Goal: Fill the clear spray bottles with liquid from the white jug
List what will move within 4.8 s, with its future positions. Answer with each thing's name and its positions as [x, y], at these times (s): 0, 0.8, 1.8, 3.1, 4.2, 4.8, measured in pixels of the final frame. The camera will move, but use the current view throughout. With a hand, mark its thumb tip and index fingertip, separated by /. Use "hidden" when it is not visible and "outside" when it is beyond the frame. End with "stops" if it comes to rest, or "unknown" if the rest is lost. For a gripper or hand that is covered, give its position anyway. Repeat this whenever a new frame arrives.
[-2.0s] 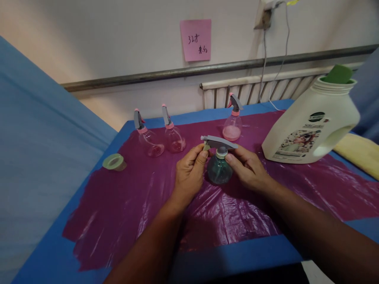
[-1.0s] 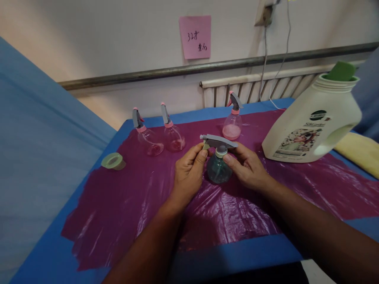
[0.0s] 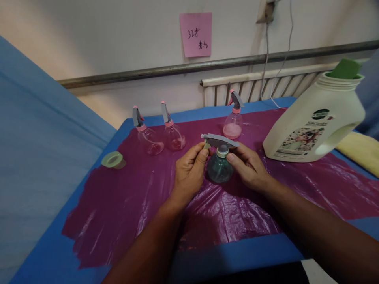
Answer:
left hand: [208, 150]/[212, 144] [208, 150]/[212, 144] [209, 150]/[212, 144] [209, 150]/[213, 145] [208, 150]/[213, 147] [224, 169]/[210, 140]
right hand: [226, 157]/[218, 149] [226, 157]/[220, 144] [224, 157]/[217, 147] [225, 157]/[220, 141] [223, 158]/[217, 145] [223, 160]/[218, 147]

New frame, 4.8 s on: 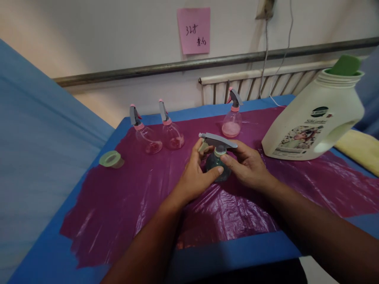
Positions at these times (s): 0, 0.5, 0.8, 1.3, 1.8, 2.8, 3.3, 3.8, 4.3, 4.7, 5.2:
teal clear spray bottle: [218, 166] [218, 166] [218, 166] [219, 163] [212, 130] [211, 125] stops
grey and green spray head: [219, 142] [219, 142] [220, 141] [222, 131] [215, 103] [210, 103] stops
pink clear spray bottle: [173, 136] [173, 136] [173, 136] [173, 136] [173, 136] [173, 136] [174, 140] [203, 146] [212, 160] stops
grey and pink spray head: [163, 111] [163, 111] [163, 111] [163, 111] [163, 111] [163, 111] [166, 115] [200, 117] [211, 136] [211, 138] [213, 141]
left hand: [222, 168]/[208, 139] [227, 174]/[218, 149] [225, 174]/[219, 150] [209, 156]/[210, 148] [211, 162]/[216, 162] [215, 165]/[218, 168] [217, 169]/[220, 168] [188, 155]/[196, 154] [216, 166]/[212, 145] [220, 168]/[200, 140] [222, 170]/[203, 137]
right hand: [221, 159]/[217, 146] [221, 157]/[222, 140] [220, 158]/[222, 141] [219, 148]/[221, 131] [210, 115]/[215, 101] [194, 119]/[190, 104] [166, 128]/[168, 119] [196, 135]/[202, 126] [210, 154]/[211, 142] [211, 155]/[215, 138] [215, 159]/[218, 139]

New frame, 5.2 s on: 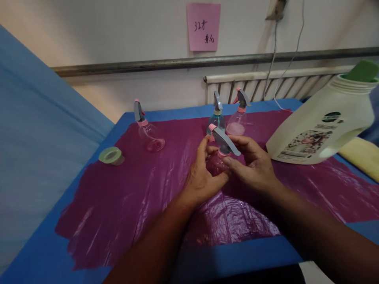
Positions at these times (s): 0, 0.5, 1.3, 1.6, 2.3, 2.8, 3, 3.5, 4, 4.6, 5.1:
right hand: [222, 160]/[226, 139] [223, 161]/[228, 137] [225, 159]/[229, 137] [222, 162]/[229, 137] [225, 159]/[230, 134] stops

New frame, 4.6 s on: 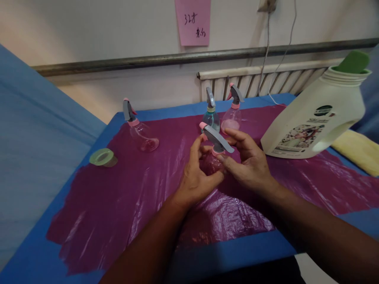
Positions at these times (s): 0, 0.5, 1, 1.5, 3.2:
pink clear spray bottle: [211, 161] [212, 161] [212, 161] [214, 162] [221, 164]
grey and pink spray head: [216, 138] [216, 138] [217, 137] [222, 135] [87, 244]
left hand: [225, 170]/[205, 136] [225, 170]/[205, 136] [225, 169]/[205, 136] [225, 170]/[202, 133] [230, 174]/[222, 151]
right hand: [217, 157]/[225, 131] [217, 159]/[223, 132] [216, 158]/[223, 132] [224, 154]/[220, 139] [111, 231]/[117, 225]

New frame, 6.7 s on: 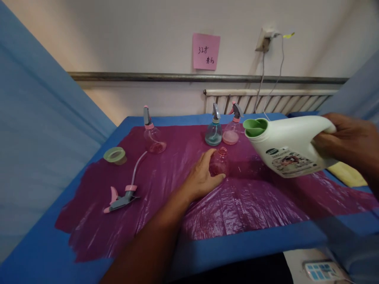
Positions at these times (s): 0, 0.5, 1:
white jug with green spout: [293, 144] [285, 144] [287, 141]
right hand: [319, 137]/[313, 132] [304, 134]/[300, 128] [304, 127]/[303, 120]

